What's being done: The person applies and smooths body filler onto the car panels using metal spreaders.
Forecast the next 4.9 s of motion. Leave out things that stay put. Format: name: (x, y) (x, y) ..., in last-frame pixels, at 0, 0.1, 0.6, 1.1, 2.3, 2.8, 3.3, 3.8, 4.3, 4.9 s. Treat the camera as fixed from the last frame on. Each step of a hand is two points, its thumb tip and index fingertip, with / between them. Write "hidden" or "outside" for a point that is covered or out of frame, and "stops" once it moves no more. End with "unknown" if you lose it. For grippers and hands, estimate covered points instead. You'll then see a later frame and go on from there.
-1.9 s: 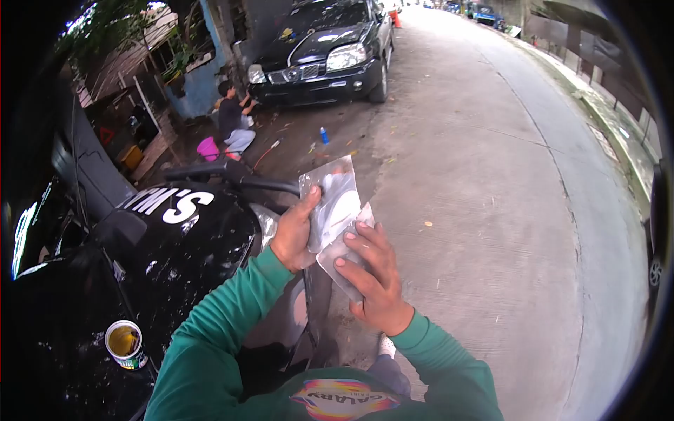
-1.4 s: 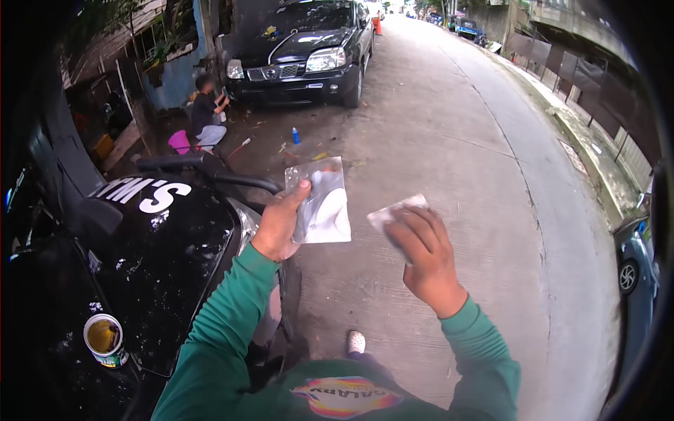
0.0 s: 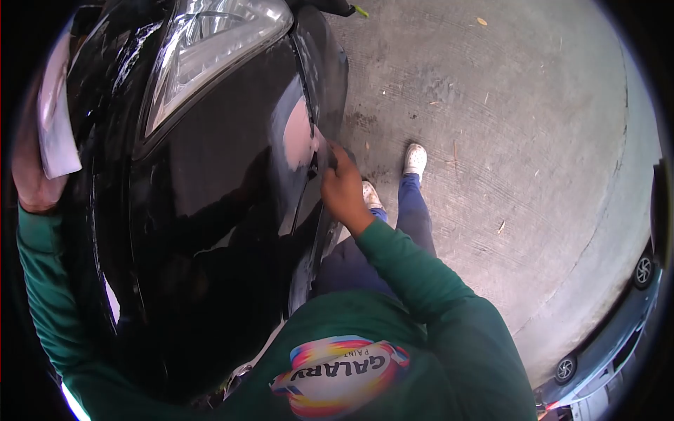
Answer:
metal spreader with a blob of filler: (57, 116) (59, 116) (64, 107) (35, 133) (35, 144) hidden hidden hidden hidden hidden
metal spreader with filler-coated edge: (323, 156) (321, 150) (310, 143) (294, 168) (317, 140) (308, 140) (295, 165) (318, 125) (302, 123) (295, 128)
right hand: (332, 166)/(328, 136) (329, 161)/(324, 131) (314, 156)/(313, 126) (301, 200)/(302, 157) (322, 162)/(323, 133) (316, 156)/(318, 125) (301, 199)/(304, 156) (321, 147)/(325, 113) (301, 142)/(313, 112) (298, 148)/(308, 112)

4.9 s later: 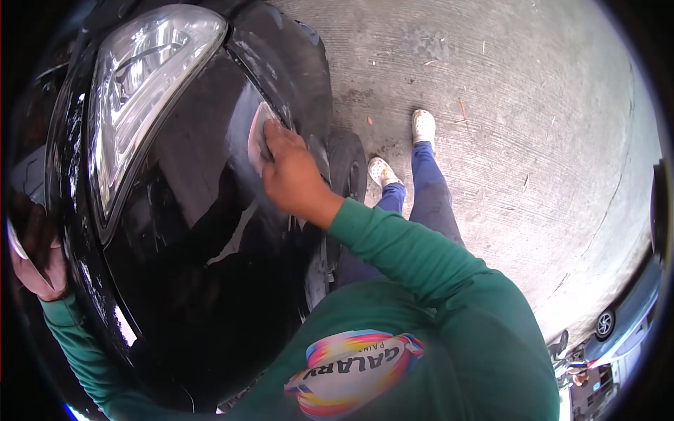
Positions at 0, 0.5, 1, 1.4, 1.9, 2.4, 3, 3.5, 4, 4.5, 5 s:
metal spreader with a blob of filler: (26, 258) hidden hidden hidden hidden hidden hidden (27, 214) hidden hidden hidden
metal spreader with filler-coated edge: (261, 139) (257, 166) (307, 169) (282, 144) (272, 136) (267, 139) (259, 176) (321, 215) hidden hidden hidden
left hand: (26, 228)/(28, 206) (23, 219)/(23, 192) unknown
right hand: (269, 159)/(270, 117) (271, 201)/(264, 150) (320, 195)/(309, 149) (286, 173)/(290, 131) (277, 159)/(281, 121) (277, 165)/(278, 122) (276, 213)/(267, 162) (349, 246)/(326, 201) unknown

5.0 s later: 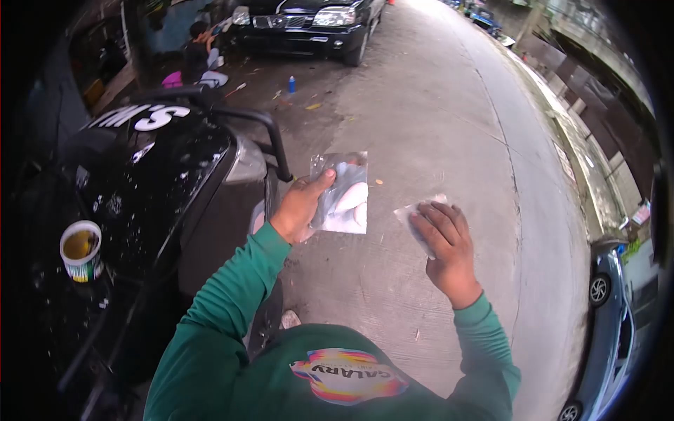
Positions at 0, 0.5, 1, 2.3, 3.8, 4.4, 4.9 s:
metal spreader with a blob of filler: (340, 193) (314, 323) (285, 381) outside (265, 345) (261, 357) (251, 361)
metal spreader with filler-coated edge: (424, 223) (355, 338) (332, 342) (251, 327) (282, 343) (264, 346) (248, 352)
left hand: (332, 165)/(350, 170) (299, 310)/(312, 300) (278, 369)/(286, 372) (272, 420)/(277, 419) (257, 344)/(260, 338) (253, 358)/(255, 352) (243, 361)/(244, 356)
right hand: (435, 238)/(415, 213) (373, 345)/(345, 344) (348, 337)/(329, 328) (256, 340)/(244, 332) (293, 354)/(281, 349) (271, 351)/(259, 350) (252, 357)/(241, 356)

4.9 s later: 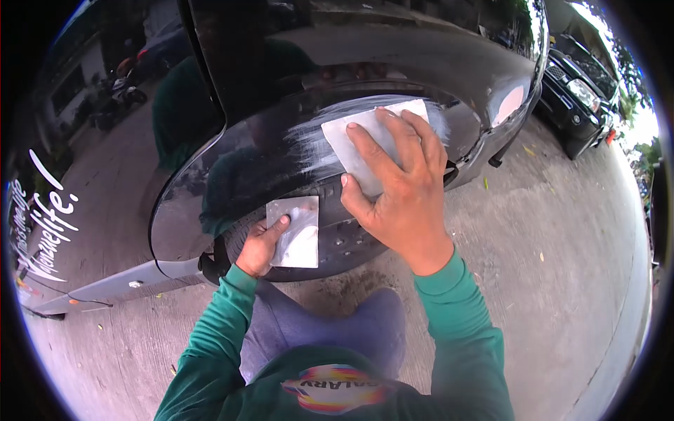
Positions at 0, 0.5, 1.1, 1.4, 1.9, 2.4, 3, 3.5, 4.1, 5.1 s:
metal spreader with a blob of filler: (294, 232) (291, 232) (291, 232) (290, 232) (290, 233) (289, 234) (289, 235) (288, 234) (290, 233) (325, 214)
metal spreader with filler-coated edge: (374, 145) (375, 172) (388, 148) (378, 141) (377, 180) (415, 133) (407, 166) (435, 141) (426, 171) (376, 278)
left hand: (285, 215)/(295, 216) (282, 216)/(293, 220) (282, 215)/(295, 217) (283, 217)/(295, 219) (283, 217)/(295, 218) (282, 217)/(294, 217) (281, 218)/(294, 218) (279, 217)/(293, 216) (282, 215)/(295, 216) (323, 193)/(334, 200)
right hand: (352, 175)/(352, 129) (346, 199)/(353, 154) (363, 179)/(370, 131) (350, 171)/(354, 126) (352, 208)/(360, 167) (394, 156)/(404, 113) (381, 187)/(395, 148) (416, 156)/(433, 120) (407, 183)/(422, 151) (368, 301)/(361, 277)

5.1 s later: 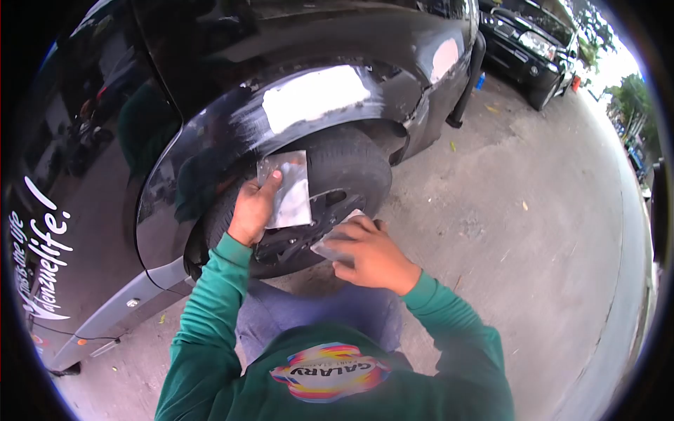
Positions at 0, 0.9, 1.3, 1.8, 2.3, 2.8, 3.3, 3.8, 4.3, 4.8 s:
metal spreader with a blob of filler: (284, 189) (268, 192) stops
metal spreader with filler-coated edge: (343, 239) (353, 92) (357, 115) (358, 140) (344, 92) (345, 117) (342, 137) (319, 101) (326, 156) (296, 109)
left hand: (278, 170)/(290, 176) (258, 174)/(264, 163) stops
right hand: (340, 262)/(329, 240) (343, 110)/(346, 78) (344, 133)/(348, 97) (346, 159)/(348, 126) (335, 112)/(334, 77) (333, 139)/(332, 103) (330, 166)/(327, 125) (306, 126)/(302, 90) (315, 182)/(310, 145) (283, 138)/(274, 99)

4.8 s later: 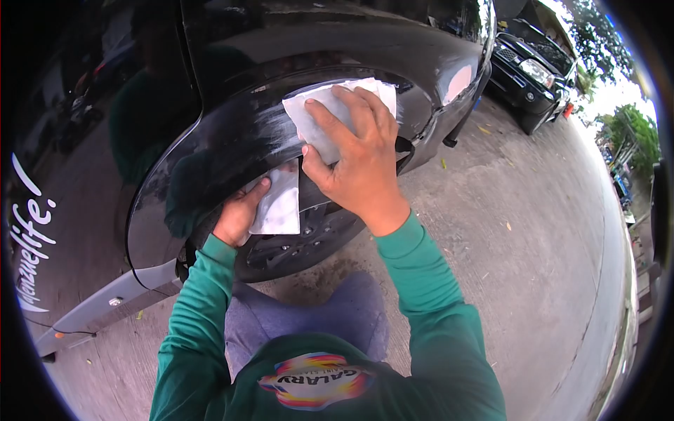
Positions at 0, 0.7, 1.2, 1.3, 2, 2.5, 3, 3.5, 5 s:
metal spreader with a blob of filler: (275, 199) (275, 198) (275, 198) (276, 197) (295, 196) (307, 207) (299, 216) (285, 201) (274, 196)
metal spreader with filler-coated edge: (331, 119) (343, 180) (361, 109) (360, 115) (324, 261) (337, 251) (377, 232) (345, 258) (379, 156)
left hand: (266, 176)/(273, 169) (266, 177)/(274, 169) (266, 176)/(270, 168) (266, 176)/(271, 167) (282, 180)/(306, 176) (295, 191)/(316, 183) (290, 194)/(307, 190) (279, 182)/(290, 179) (265, 173)/(273, 167)
right hand: (311, 147)/(311, 104) (327, 212)/(326, 171) (345, 131)/(351, 96) (342, 138)/(349, 101) (318, 299)/(305, 265) (326, 285)/(324, 255) (368, 256)/(368, 226) (344, 283)/(334, 259) (367, 173)/(375, 143)

